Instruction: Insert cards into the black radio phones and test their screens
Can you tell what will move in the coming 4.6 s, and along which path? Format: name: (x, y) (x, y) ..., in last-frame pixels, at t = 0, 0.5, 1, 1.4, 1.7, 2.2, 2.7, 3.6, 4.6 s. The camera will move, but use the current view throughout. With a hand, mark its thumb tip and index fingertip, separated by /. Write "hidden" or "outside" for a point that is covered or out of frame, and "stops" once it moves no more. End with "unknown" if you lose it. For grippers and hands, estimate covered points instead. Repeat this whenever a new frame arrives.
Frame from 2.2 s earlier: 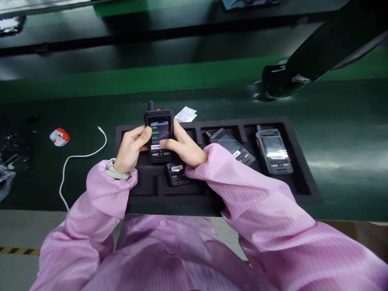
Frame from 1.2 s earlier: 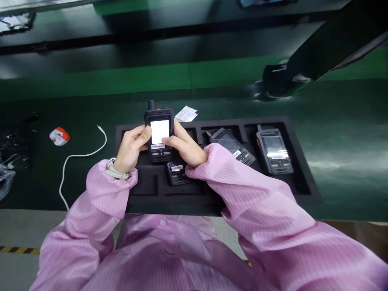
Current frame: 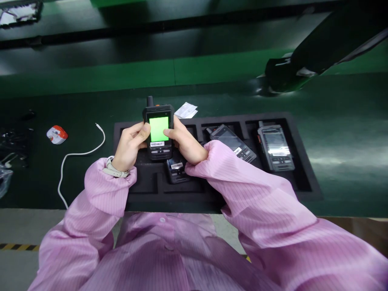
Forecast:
black radio phone: (159, 132) (159, 132) (159, 132) (159, 132) (159, 132) (160, 132) (160, 132) (159, 133) (168, 135)
left hand: (153, 123)/(156, 132) (155, 123)/(150, 138) (153, 123)/(159, 128) (153, 123)/(158, 128) (153, 123)/(158, 129) (154, 124)/(152, 137) (154, 123)/(152, 137) (154, 123)/(154, 135) (166, 133)/(166, 132)
right hand: (160, 130)/(150, 112) (160, 134)/(151, 111) (160, 134)/(150, 111) (160, 135)/(150, 113) (161, 133)/(151, 114) (149, 141)/(154, 118) (159, 135)/(152, 112) (159, 129)/(151, 113) (157, 126)/(164, 108)

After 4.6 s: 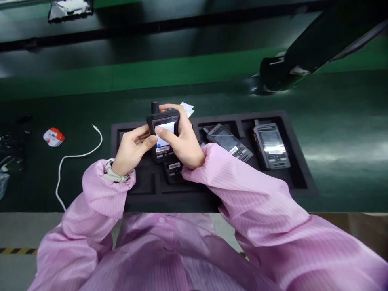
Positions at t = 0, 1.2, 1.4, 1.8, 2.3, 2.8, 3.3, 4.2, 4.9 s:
left hand: (162, 134)/(163, 133) (154, 132)/(161, 130) (159, 133)/(162, 134) (161, 133)/(163, 134) (153, 131)/(162, 130) (151, 132)/(160, 129) (150, 126)/(157, 130) stops
right hand: (153, 127)/(160, 109) (160, 134)/(157, 101) (158, 130)/(159, 106) (158, 127)/(159, 108) (169, 119)/(156, 105) (163, 123)/(154, 103) (157, 140)/(152, 97) (149, 148)/(158, 91) (162, 146)/(153, 94)

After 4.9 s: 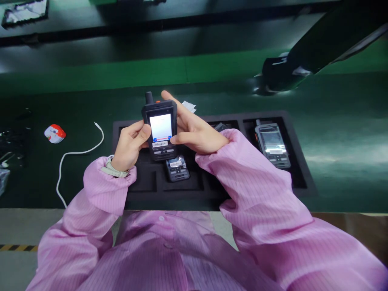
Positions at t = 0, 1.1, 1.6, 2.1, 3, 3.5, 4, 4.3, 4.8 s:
left hand: (152, 123)/(158, 128) (157, 128)/(161, 134) (154, 125)/(161, 128) (153, 125)/(159, 131) (159, 130)/(164, 128) (154, 127)/(162, 130) (153, 126)/(162, 129) (155, 128)/(161, 134) (153, 122)/(152, 137)
right hand: (165, 143)/(156, 90) (156, 129)/(156, 98) (161, 142)/(156, 93) (169, 137)/(157, 93) (157, 130)/(156, 96) (164, 146)/(156, 94) (172, 140)/(159, 92) (155, 143)/(166, 80) (167, 115)/(164, 89)

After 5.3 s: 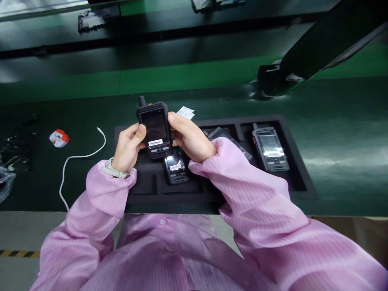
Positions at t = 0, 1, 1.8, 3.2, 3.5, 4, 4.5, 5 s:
black radio phone: (155, 130) (155, 142) (154, 132) (154, 130) (154, 130) (154, 130) (150, 126) (137, 128)
left hand: (147, 124)/(145, 137) (152, 130)/(156, 131) (148, 124)/(145, 139) (146, 123)/(146, 136) (145, 122)/(146, 137) (146, 122)/(152, 132) (140, 118)/(146, 126) (139, 122)/(134, 115)
right hand: (162, 112)/(160, 125) (162, 129)/(160, 138) (162, 115)/(165, 131) (161, 117)/(164, 129) (162, 119)/(164, 128) (155, 129)/(161, 128) (157, 123)/(152, 124) (142, 152)/(138, 121)

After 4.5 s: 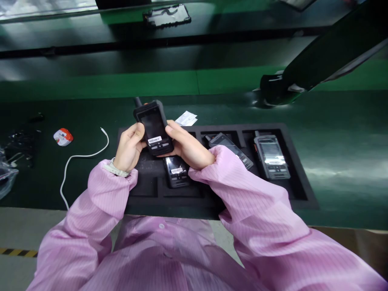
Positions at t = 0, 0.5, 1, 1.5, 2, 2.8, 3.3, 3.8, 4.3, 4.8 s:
black radio phone: (154, 129) (142, 130) (134, 132) (129, 146) (142, 157) (145, 170) stops
black battery pack with gold contacts: hidden (149, 131) (149, 130) (173, 105) (168, 116) (159, 141) (155, 152) (156, 150) (158, 149) (158, 145)
black battery pack with white label: hidden hidden hidden hidden hidden hidden hidden (3, 202) (16, 221) (68, 188)
left hand: (145, 120)/(150, 128) (144, 125)/(139, 117) (135, 122)/(147, 115) (145, 145)/(123, 123) (152, 164)/(131, 143) (14, 185)/outside (28, 178)/(0, 186) (12, 199)/(2, 192) (10, 226)/(6, 208) (46, 193)/(62, 175)
right hand: (161, 126)/(156, 127) (145, 153)/(143, 123) (154, 148)/(145, 124) (187, 110)/(177, 105) (182, 122)/(174, 114) unknown

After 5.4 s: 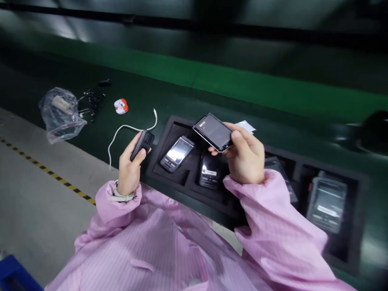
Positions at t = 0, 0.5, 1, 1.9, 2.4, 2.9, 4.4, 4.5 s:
black battery pack with gold contacts: (214, 132) (227, 122) (225, 124) (156, 167) (66, 140) (67, 132) hidden hidden
black battery pack with white label: (142, 145) (143, 134) (148, 142) (143, 150) (143, 150) (143, 150) (175, 140) (185, 139)
left hand: (146, 147)/(143, 131) (146, 144)/(147, 128) (149, 151)/(149, 135) (147, 168)/(139, 157) (66, 141)/(58, 143) (75, 130)/(63, 122) (170, 137)/(182, 140) (185, 140)/(192, 140)
right hand: (231, 130)/(222, 125) (245, 125)/(236, 119) (242, 127)/(235, 121) (196, 163)/(186, 154) (195, 159)/(192, 152) (198, 156)/(194, 151) (186, 166)/(187, 135) (185, 166)/(191, 130)

